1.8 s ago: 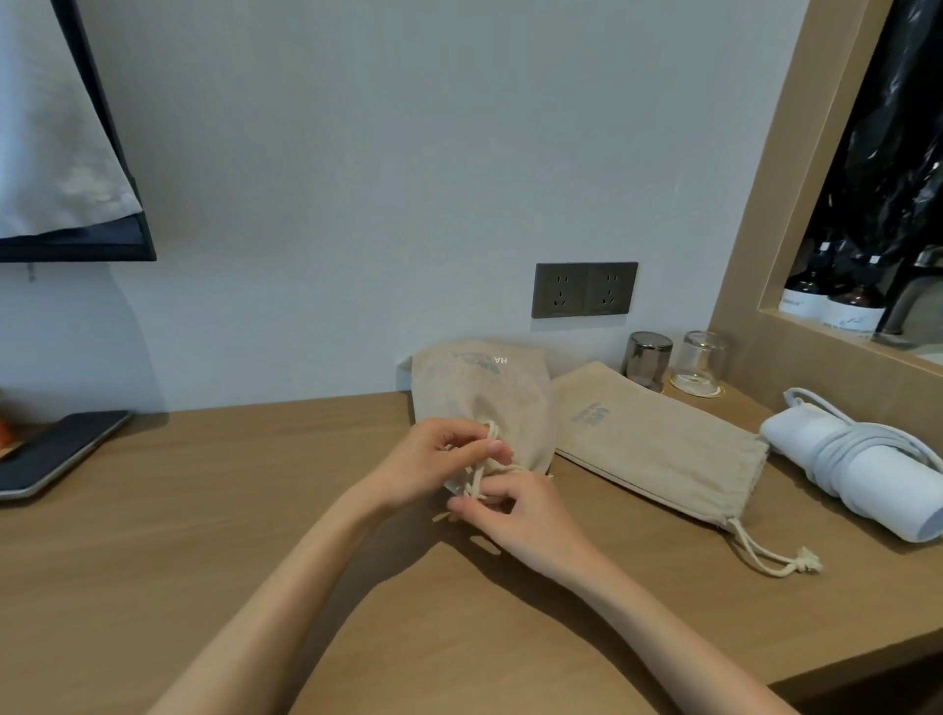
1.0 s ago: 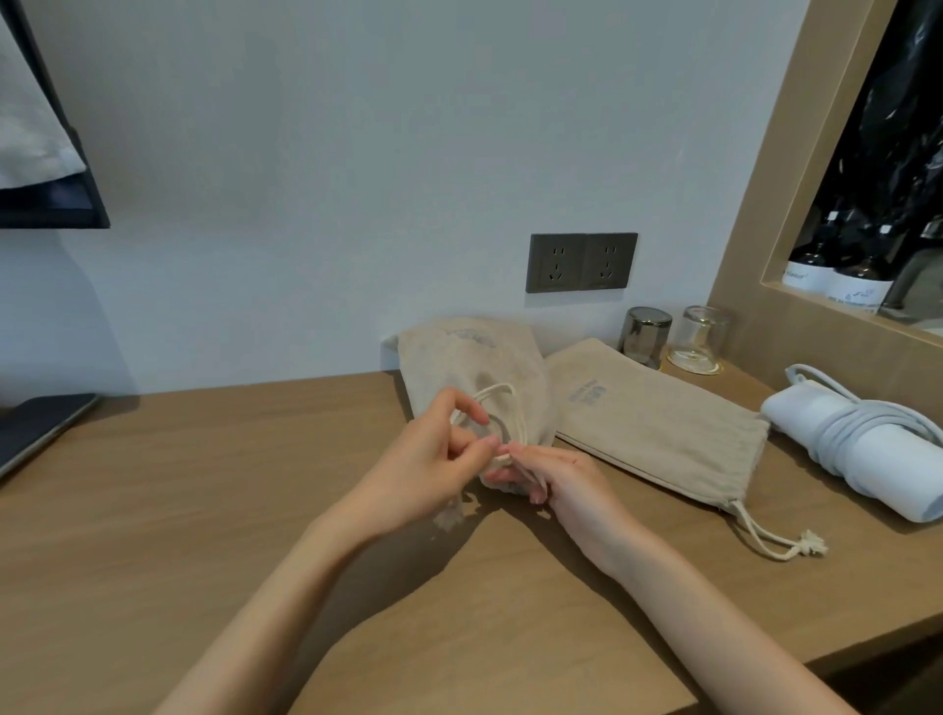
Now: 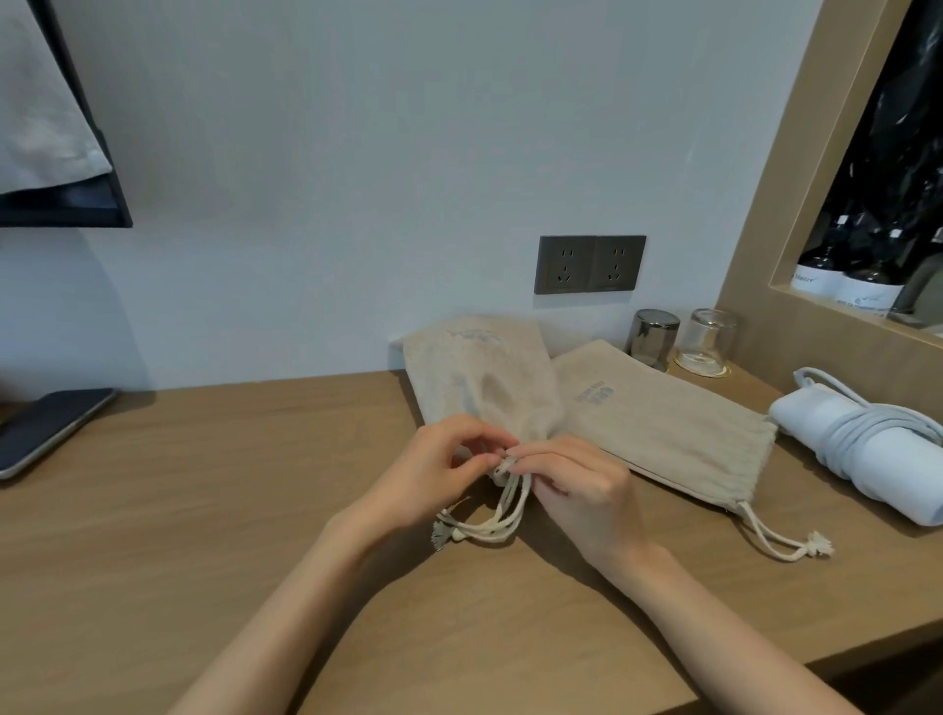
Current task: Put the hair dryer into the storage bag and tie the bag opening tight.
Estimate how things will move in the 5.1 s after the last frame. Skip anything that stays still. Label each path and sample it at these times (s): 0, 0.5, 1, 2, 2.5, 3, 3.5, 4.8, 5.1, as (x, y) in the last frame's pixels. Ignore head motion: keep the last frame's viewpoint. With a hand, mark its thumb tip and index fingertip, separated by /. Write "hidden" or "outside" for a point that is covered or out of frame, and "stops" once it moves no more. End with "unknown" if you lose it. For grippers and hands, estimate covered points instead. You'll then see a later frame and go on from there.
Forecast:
left hand: (502, 456)/(521, 440) (499, 470)/(506, 465) (498, 450)/(501, 455) (503, 471)/(513, 452) (463, 413)/(477, 435) (470, 427)/(467, 433) (492, 450)/(504, 454) (530, 422)/(543, 396) (532, 435)/(552, 427)
right hand: (521, 456)/(512, 461) (515, 474)/(505, 458) (546, 474)/(530, 462) (522, 437)/(511, 441) (512, 442)/(510, 433) (497, 484)/(493, 452) (522, 456)/(512, 455) (555, 450)/(558, 453) (546, 447)/(544, 433)

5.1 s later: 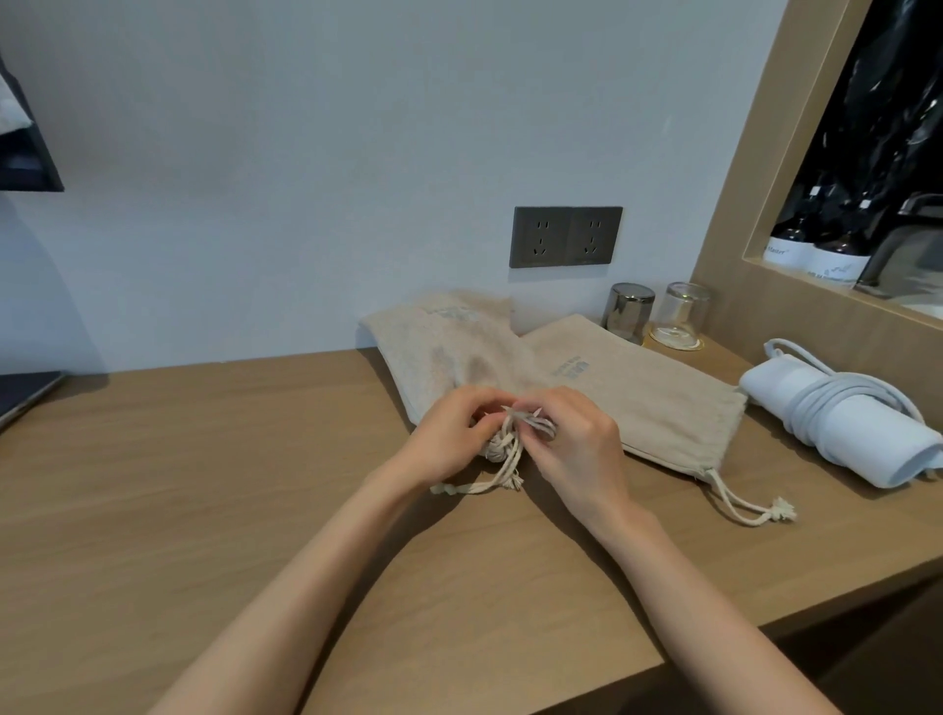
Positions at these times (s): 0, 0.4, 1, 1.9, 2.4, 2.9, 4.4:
beige drawstring bag: (452, 352) (453, 353) (455, 355) (453, 355) (453, 358) (452, 362) (381, 379)
left hand: (506, 410)/(527, 401) (498, 420)/(506, 414) (484, 410)/(485, 419) (504, 406)/(485, 434) (499, 404)/(481, 441) (459, 423)/(443, 456) (387, 370)/(351, 401)
right hand: (520, 422)/(518, 407) (511, 417)/(522, 414) (539, 425)/(543, 406) (529, 414)/(557, 415) (519, 412)/(541, 452) (524, 417)/(556, 461) (428, 398)/(420, 352)

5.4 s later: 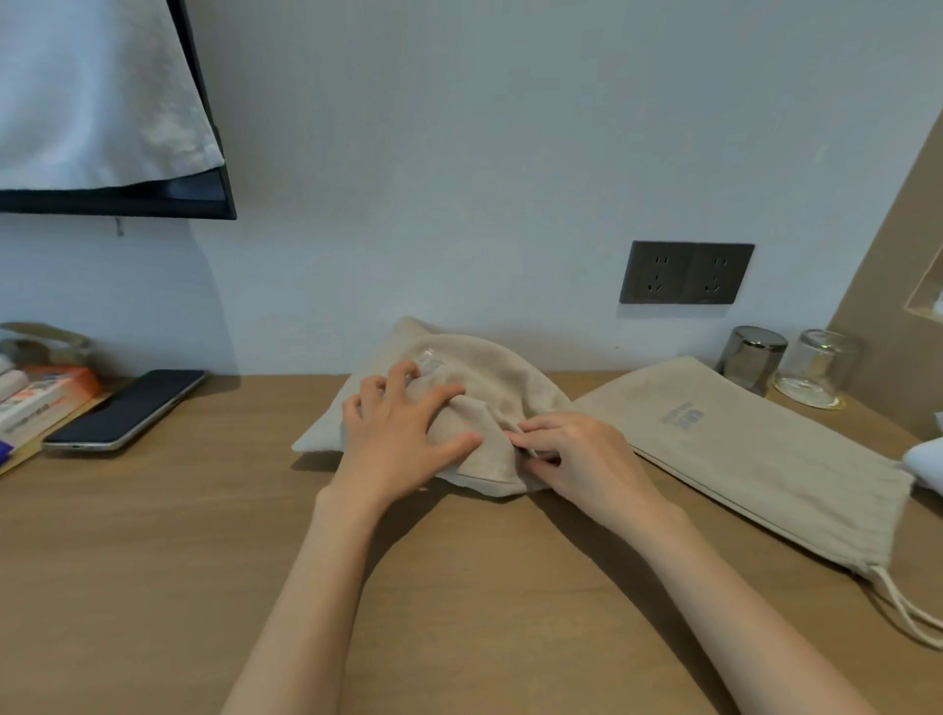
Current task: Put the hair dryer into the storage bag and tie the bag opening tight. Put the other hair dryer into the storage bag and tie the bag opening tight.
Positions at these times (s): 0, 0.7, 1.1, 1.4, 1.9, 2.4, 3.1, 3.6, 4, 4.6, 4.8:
beige drawstring bag: (442, 401) (426, 372) stops
beige drawstring bag: (759, 458) (759, 458) (759, 458) (759, 464) (706, 554) (655, 585) (514, 559) (499, 550) stops
white hair dryer with wrapped cord: (928, 463) (928, 463) (928, 463) (928, 463) (928, 463) (928, 463) (928, 463) (928, 463) outside outside outside
left hand: (482, 431)/(465, 383) (427, 424)/(432, 356) (496, 430)/(503, 363) (543, 474)/(562, 417) (604, 502)/(609, 446) (578, 481)/(589, 444) (566, 483)/(569, 452) (731, 535)/(703, 482) (701, 503)/(681, 469) (699, 507)/(677, 452) (701, 511)/(678, 463)
right hand: (520, 460)/(496, 437) (509, 405)/(496, 377) (591, 426)/(589, 402) (653, 464)/(644, 459) (660, 587)/(645, 631) (702, 549)/(676, 509) (665, 506)/(666, 440) (939, 512)/outside outside (933, 582)/outside (857, 557)/(905, 472)

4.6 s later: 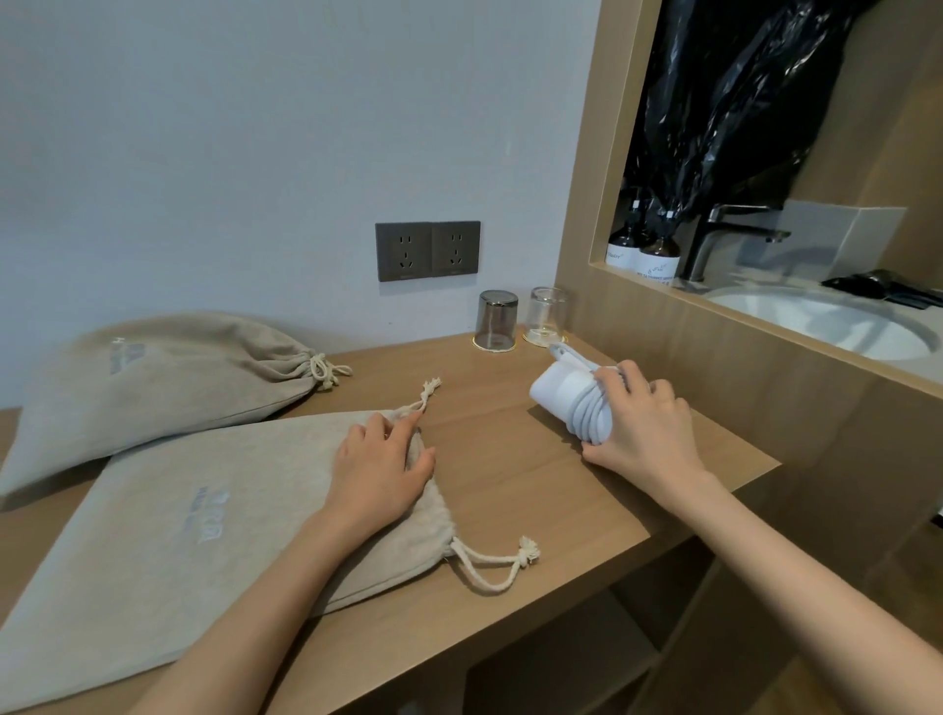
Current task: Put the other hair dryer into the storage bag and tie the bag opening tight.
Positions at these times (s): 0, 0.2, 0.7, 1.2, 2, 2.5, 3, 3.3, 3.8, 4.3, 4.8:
beige drawstring bag: (239, 528) (239, 528) (239, 528) (239, 528) (239, 528) (239, 533) (217, 538) (192, 542) (161, 526) (153, 530) (150, 535)
white hair dryer with wrapped cord: (592, 404) (554, 413) (571, 428) (569, 427) (565, 445) (558, 448) (463, 457) (430, 476) (399, 450) (373, 477) (393, 475)
left hand: (431, 440)/(417, 401) (432, 443)/(419, 409) (435, 445)/(427, 418) (436, 445)/(428, 420) (429, 447)/(426, 417) (401, 457)/(395, 469) (369, 412)/(369, 423) (361, 386)/(361, 399) (371, 363)/(369, 375) (367, 375)/(364, 387) (377, 392)/(372, 407)
right hand: (583, 451)/(602, 384) (535, 447)/(558, 378) (622, 439)/(585, 406) (555, 463)/(538, 408) (544, 496)/(554, 374) (557, 501)/(550, 381) (486, 527)/(444, 395) (471, 545)/(401, 418) (409, 513)/(404, 394) (378, 544)/(372, 440) (407, 551)/(415, 422)

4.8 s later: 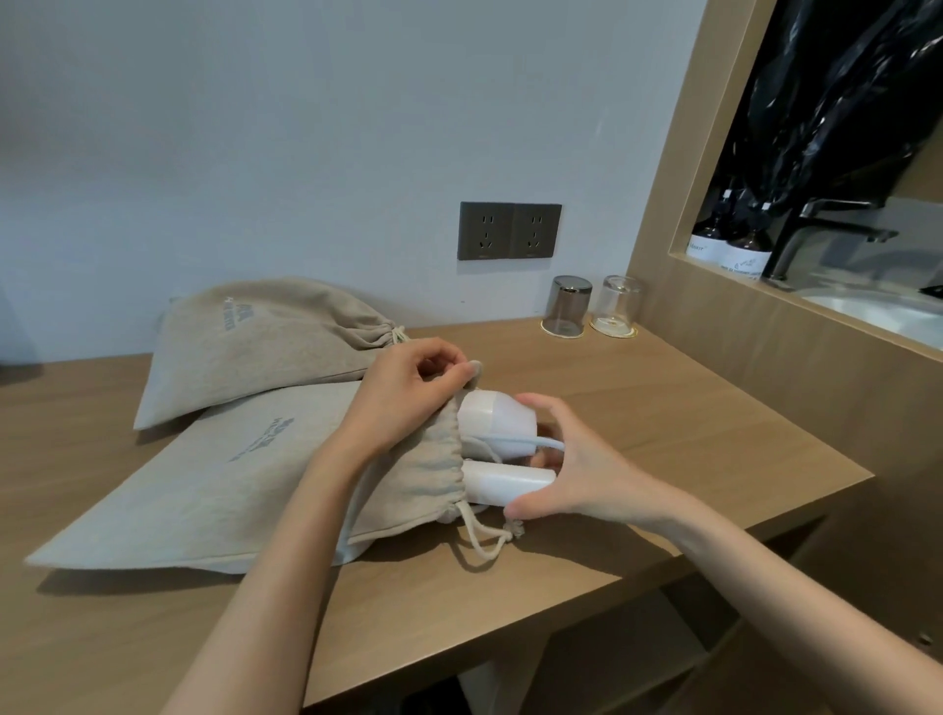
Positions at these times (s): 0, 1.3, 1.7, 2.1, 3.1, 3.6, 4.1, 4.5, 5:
beige drawstring bag: (280, 476) (272, 438) (252, 446) (259, 444) (413, 347) (500, 286) (509, 309) (495, 389) (503, 383)
white hair dryer with wrapped cord: (494, 445) (421, 444) (400, 472) (403, 488) hidden hidden hidden hidden hidden
left hand: (477, 366)/(472, 379) (365, 522)/(331, 494) (349, 537)/(334, 505) (357, 549)/(339, 503) (233, 153)/(262, 114) (399, 175)/(429, 145) (401, 225)/(418, 242) (431, 351)/(419, 384) (452, 418)/(467, 432)
right hand: (501, 518)/(508, 398) (417, 469)/(424, 430) (348, 516)/(420, 412) (442, 424)/(426, 400) (552, 150)/(543, 137) (612, 184)/(609, 169) (594, 237)/(600, 252) (528, 387)/(526, 422) (530, 415)/(515, 426)

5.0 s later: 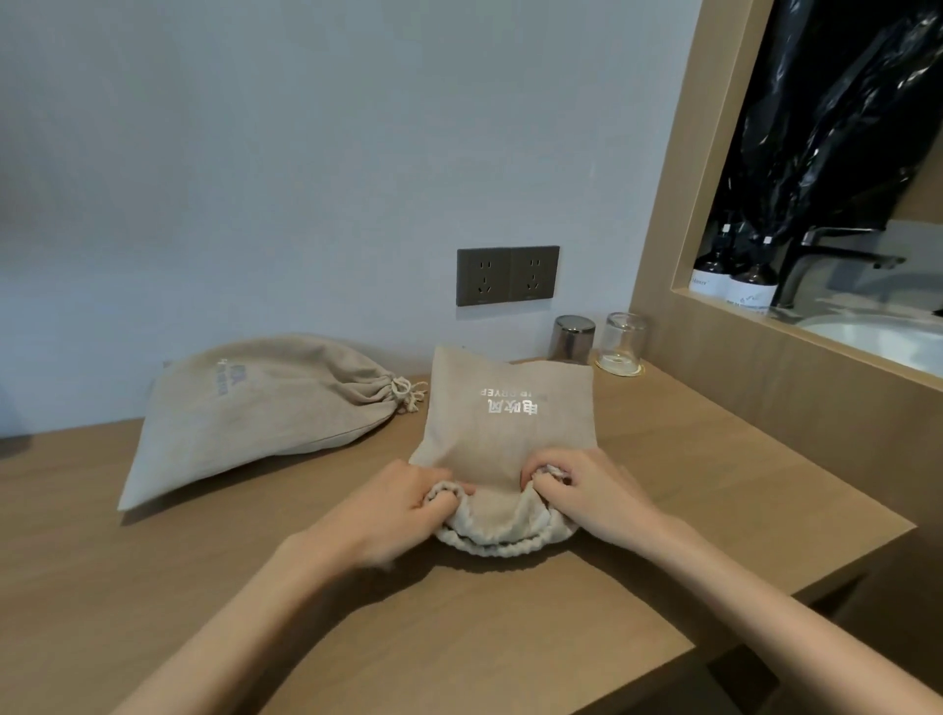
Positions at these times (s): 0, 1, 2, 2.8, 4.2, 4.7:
beige drawstring bag: (508, 442) (498, 401) (494, 405) (492, 402) (493, 393) (493, 401)
left hand: (455, 488)/(472, 498) (466, 476)/(461, 464) (371, 483)/(372, 488) (380, 480)/(374, 445) (496, 469)/(494, 470) (460, 480)/(446, 461)
right hand: (539, 476)/(522, 488) (579, 445)/(542, 425) (421, 485)/(416, 474) (520, 466)/(531, 443) (662, 464)/(664, 480) (601, 459)/(597, 459)

